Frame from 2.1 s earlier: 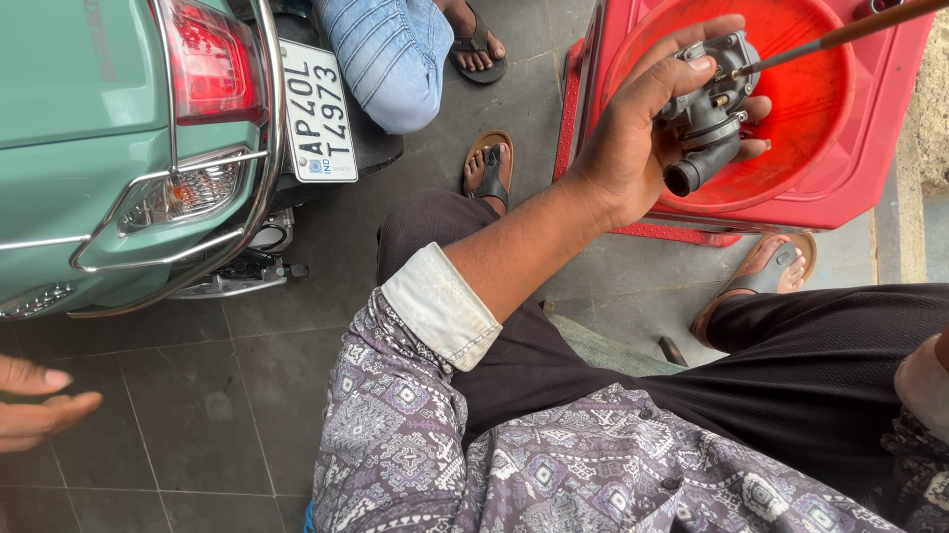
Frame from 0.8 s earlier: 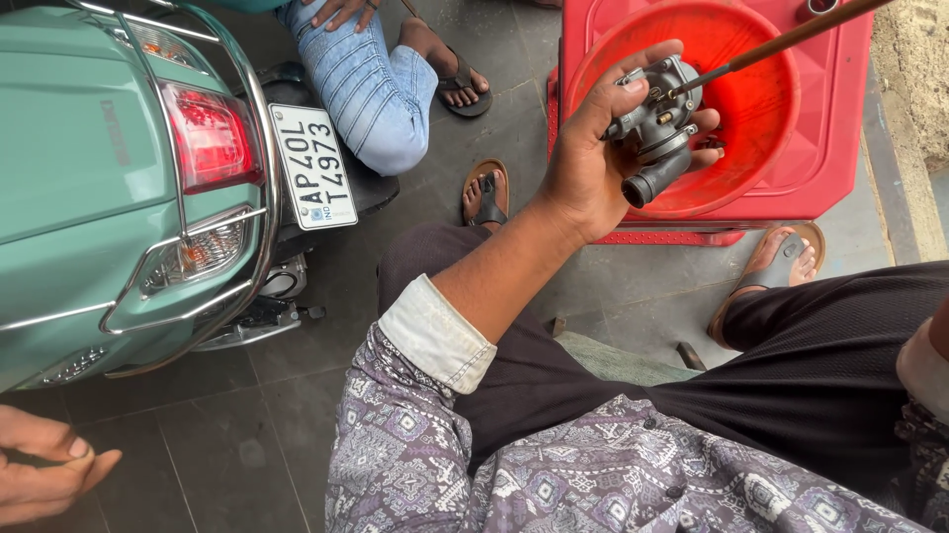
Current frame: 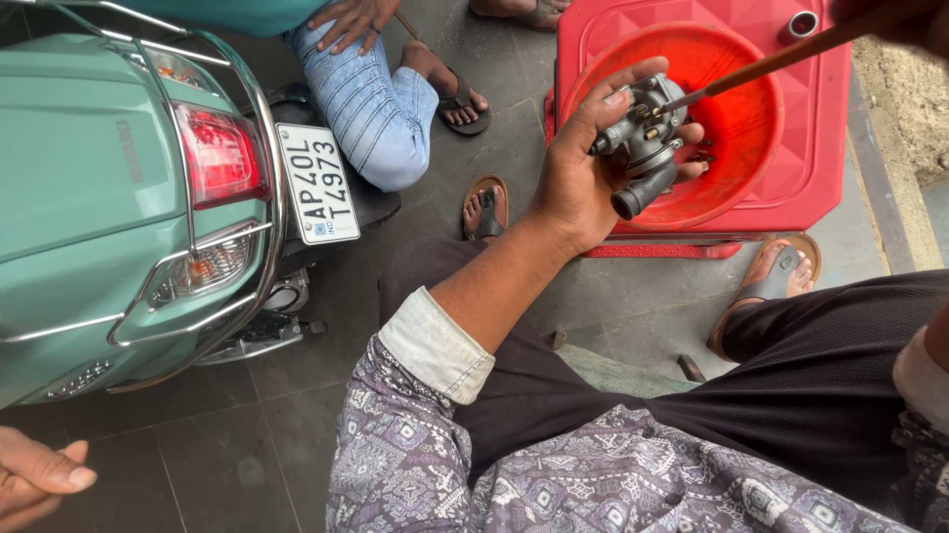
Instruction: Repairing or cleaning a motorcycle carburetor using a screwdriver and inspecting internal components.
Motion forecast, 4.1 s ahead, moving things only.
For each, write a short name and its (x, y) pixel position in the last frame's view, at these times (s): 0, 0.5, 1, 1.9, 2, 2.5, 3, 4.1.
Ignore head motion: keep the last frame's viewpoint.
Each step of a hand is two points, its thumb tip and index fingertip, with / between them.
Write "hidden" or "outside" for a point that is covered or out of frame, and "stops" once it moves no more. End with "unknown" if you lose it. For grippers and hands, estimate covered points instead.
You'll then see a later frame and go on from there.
long screwdriver with red handle: hidden (826, 46) (848, 43) (811, 48) (807, 53) (803, 53) (790, 62) (789, 77)

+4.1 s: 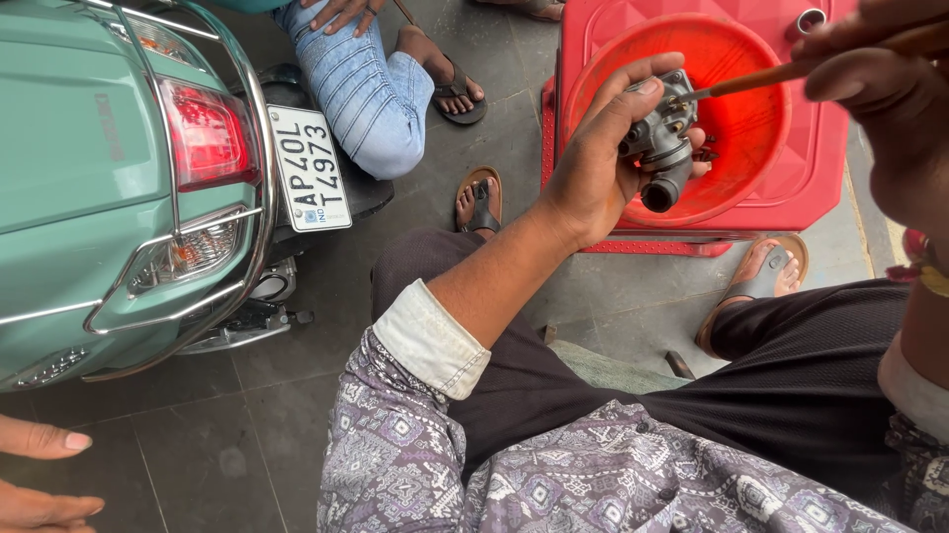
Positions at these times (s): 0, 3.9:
grey metal carburetor: (661, 133) (666, 112)
left hand: (648, 88)/(682, 62) (656, 111)/(671, 44)

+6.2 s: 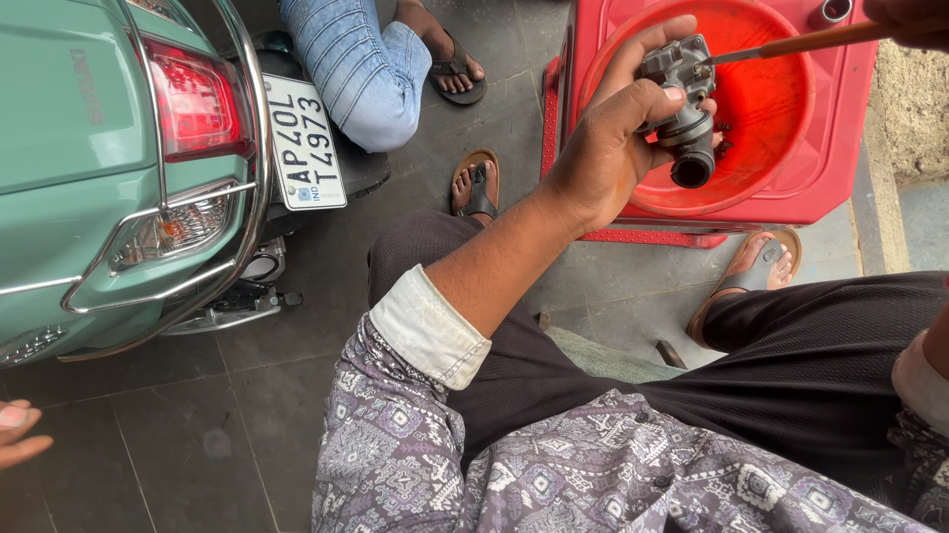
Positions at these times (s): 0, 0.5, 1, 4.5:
grey metal carburetor: (681, 101) (681, 101) (681, 104) (689, 122)
long screwdriver with red handle: hidden hidden (899, 28) (926, 59)
left hand: (668, 103)/(686, 25) (668, 106)/(688, 25) (666, 97)/(694, 30) (656, 117)/(746, 39)

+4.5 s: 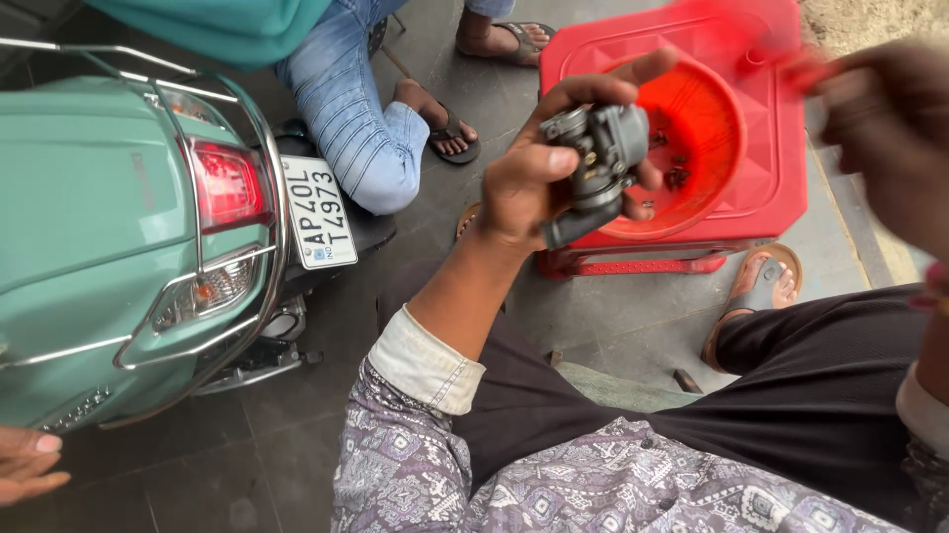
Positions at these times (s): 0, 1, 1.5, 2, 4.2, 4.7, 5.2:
grey metal carburetor: (596, 160) (565, 130) (575, 138) (589, 150) (538, 110) (579, 137) (610, 115)
long screwdriver with red handle: (816, 74) (722, 122) (741, 125) (742, 129) hidden hidden (783, 128)
left hand: (566, 160)/(628, 89) (521, 100)/(592, 58) (522, 106)/(608, 77) (549, 116)/(623, 99) (481, 78)/(538, 47) (524, 76)/(602, 81) (558, 47)/(633, 59)
right hand: (849, 118)/(837, 113) (724, 139)/(743, 125) (753, 146)/(759, 122) (732, 141)/(742, 120) unknown

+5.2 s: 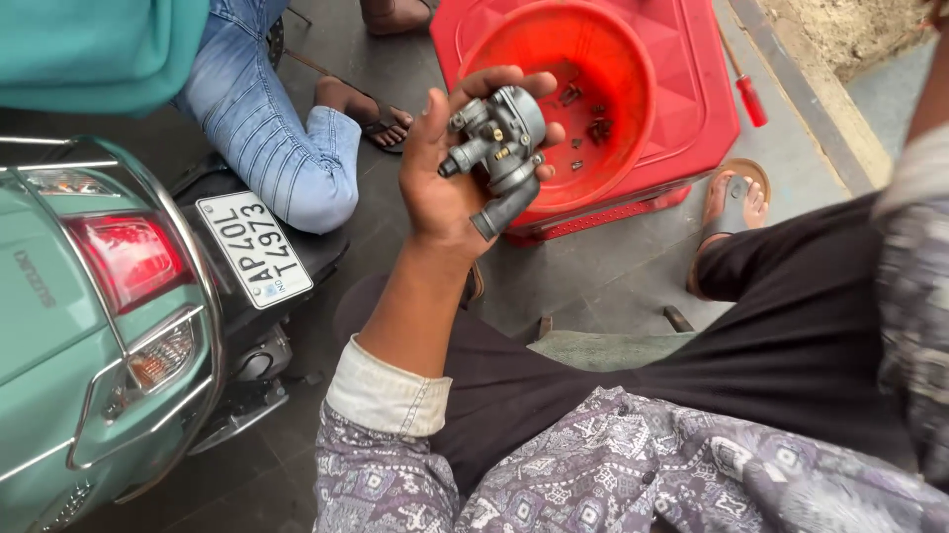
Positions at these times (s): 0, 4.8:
grey metal carburetor: (497, 148) (524, 194)
left hand: (422, 93)/(508, 85) (439, 124)/(539, 110)

